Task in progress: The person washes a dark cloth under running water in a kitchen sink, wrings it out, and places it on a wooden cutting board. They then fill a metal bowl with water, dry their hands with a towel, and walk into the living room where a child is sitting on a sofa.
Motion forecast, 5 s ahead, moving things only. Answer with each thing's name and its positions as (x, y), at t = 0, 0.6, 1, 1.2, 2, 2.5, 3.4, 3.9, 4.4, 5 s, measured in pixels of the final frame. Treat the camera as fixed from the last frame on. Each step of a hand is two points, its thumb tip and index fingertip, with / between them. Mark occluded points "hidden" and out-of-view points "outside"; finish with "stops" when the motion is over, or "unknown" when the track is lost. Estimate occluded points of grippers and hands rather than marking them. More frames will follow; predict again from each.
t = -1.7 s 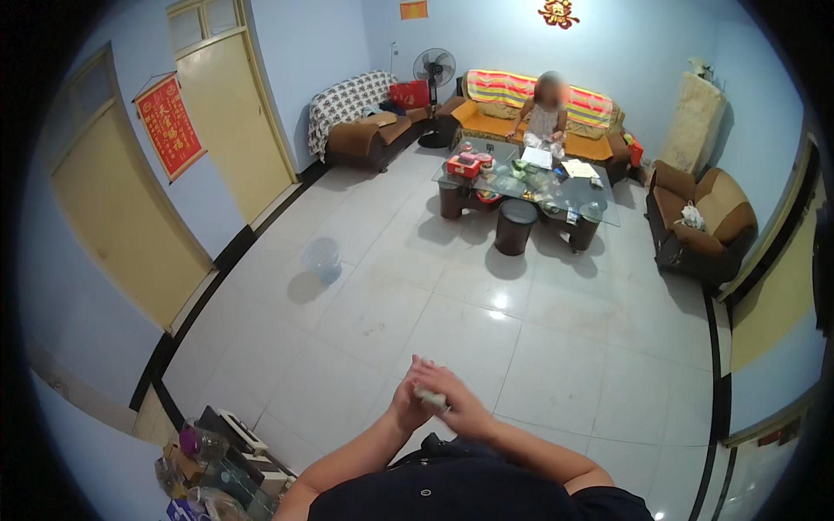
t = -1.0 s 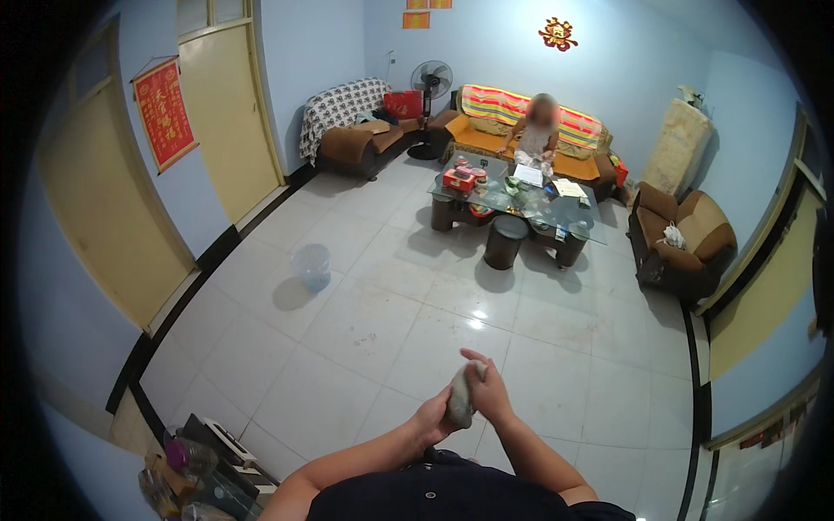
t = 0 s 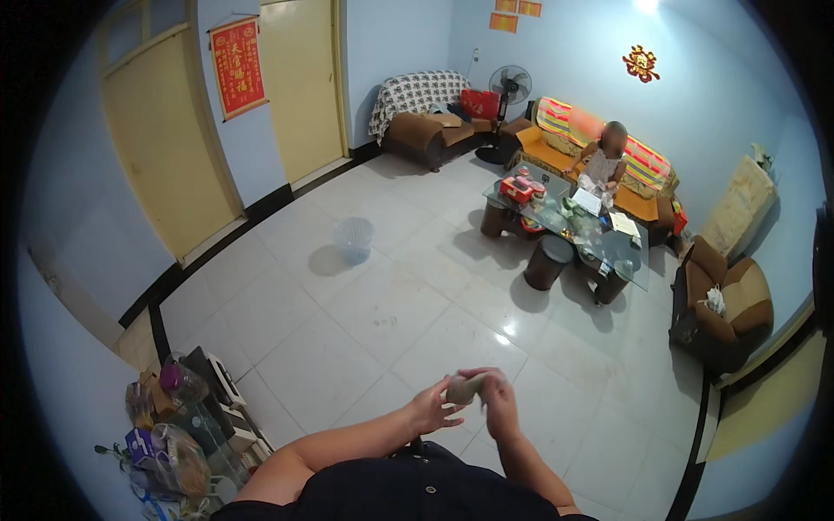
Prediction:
grey and blue striped cloth: (464, 388) (501, 396) (546, 389) (543, 400) (485, 314) (424, 277) (495, 247) (504, 256) (508, 256) (512, 256)
left hand: (448, 376)/(463, 387) (493, 396)/(499, 405) (516, 366)/(518, 370) (535, 370)/(534, 373) (459, 293)/(462, 292) (446, 276)/(457, 280) (468, 246)/(466, 243) (483, 260)/(476, 254) (477, 260)/(478, 253) (480, 241)/(492, 243)
right hand: (490, 376)/(470, 375) (531, 371)/(514, 364) (581, 388)/(565, 381) (569, 399)/(549, 394) (513, 317)/(505, 313) (423, 285)/(422, 258) (518, 249)/(510, 240) (527, 255)/(519, 249) (541, 254)/(529, 246) (547, 262)/(533, 251)

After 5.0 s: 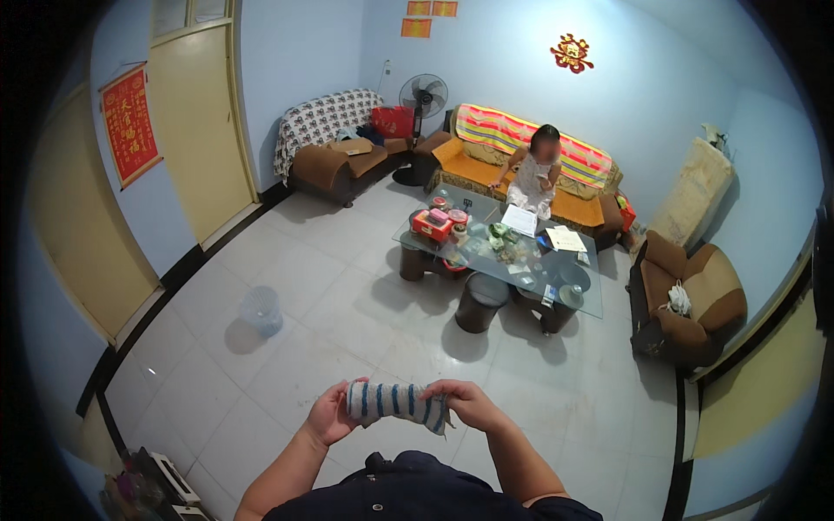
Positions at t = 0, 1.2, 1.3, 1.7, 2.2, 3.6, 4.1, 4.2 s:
grey and blue striped cloth: (396, 401) (375, 412) (379, 411) (376, 402) (398, 400) (371, 390) (387, 381) (385, 383)
left hand: (350, 382)/(368, 379) (337, 391)/(346, 393) (338, 390)/(349, 391) (345, 398)/(352, 387) (357, 406)/(364, 384) (359, 361)/(384, 347) (380, 377)/(391, 370) (380, 378)/(389, 371)
right hand: (449, 404)/(424, 397) (423, 402)/(409, 395) (425, 397)/(407, 393) (410, 396)/(400, 387) (433, 386)/(407, 375) (362, 389)/(355, 360) (390, 359)/(381, 351) (392, 358)/(380, 352)

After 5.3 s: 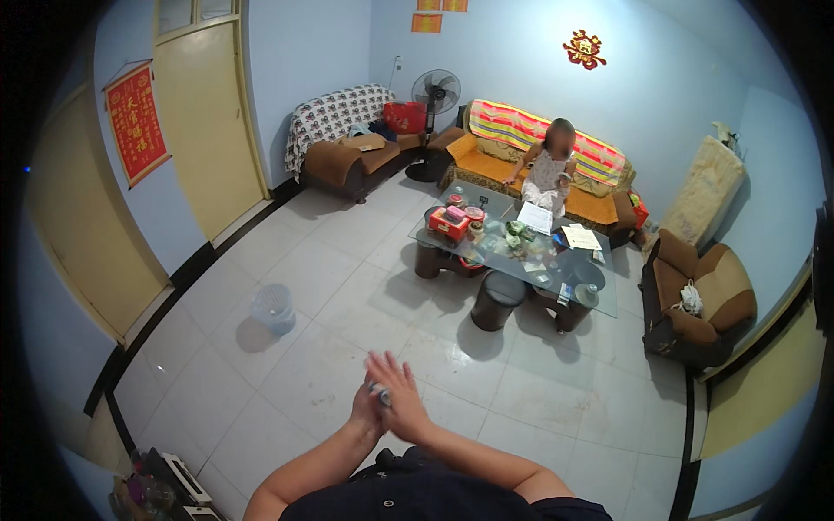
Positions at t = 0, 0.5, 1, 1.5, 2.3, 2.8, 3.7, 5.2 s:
grey and blue striped cloth: (380, 393) (402, 381) (396, 398) (336, 422) (205, 502) (207, 472) (271, 373) (243, 371)
left hand: (367, 372)/(382, 362) (369, 381)/(378, 379) (390, 403)/(387, 388) (342, 423)/(340, 405) (216, 502)/(223, 506) (226, 482)/(229, 480) (271, 385)/(278, 390) (239, 382)/(251, 389)
right hand: (372, 392)/(370, 362) (433, 349)/(414, 347) (393, 380)/(381, 379) (335, 403)/(323, 401) (192, 499)/(189, 494) (193, 468)/(190, 465) (268, 357)/(267, 348) (245, 359)/(255, 338)

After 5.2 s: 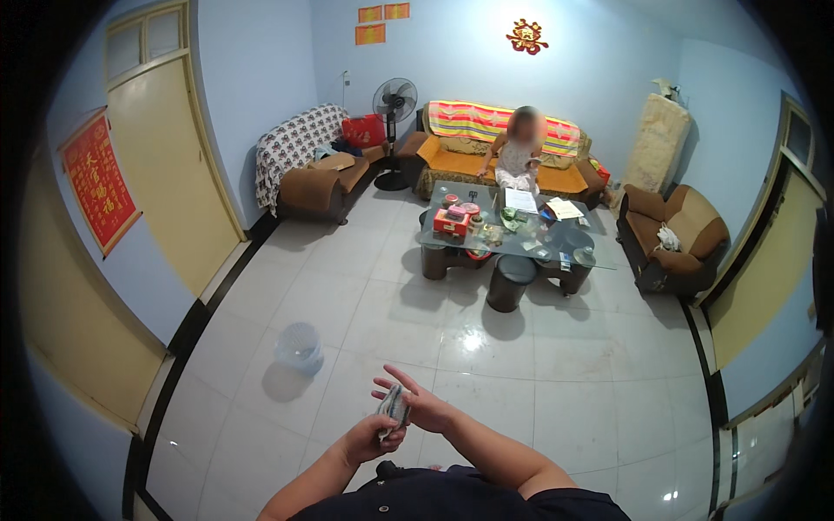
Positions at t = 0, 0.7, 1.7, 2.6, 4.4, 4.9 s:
grey and blue striped cloth: (392, 409) (390, 414) (322, 494) outside outside hidden
left hand: (393, 422)/(405, 424) (396, 428)/(385, 425) (311, 505)/(303, 498) outside outside unknown
right hand: (404, 393)/(382, 372) (379, 381)/(377, 394) (308, 485)/(302, 487) outside outside unknown

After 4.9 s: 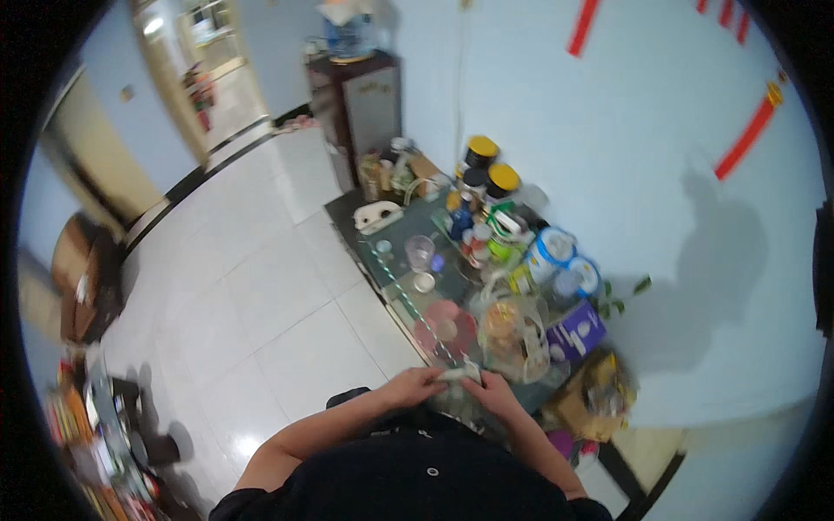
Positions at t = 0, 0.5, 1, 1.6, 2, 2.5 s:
grey and blue striped cloth: (459, 386) (442, 419) (370, 480) outside (248, 518) (249, 518)
left hand: (442, 387)/(445, 374) (422, 426)/(428, 416) (361, 508)/(366, 497) outside outside outside
right hand: (461, 381)/(463, 381) (442, 394)/(435, 389) (363, 446)/(359, 440) outside (252, 502)/(241, 498) (253, 520)/(241, 508)

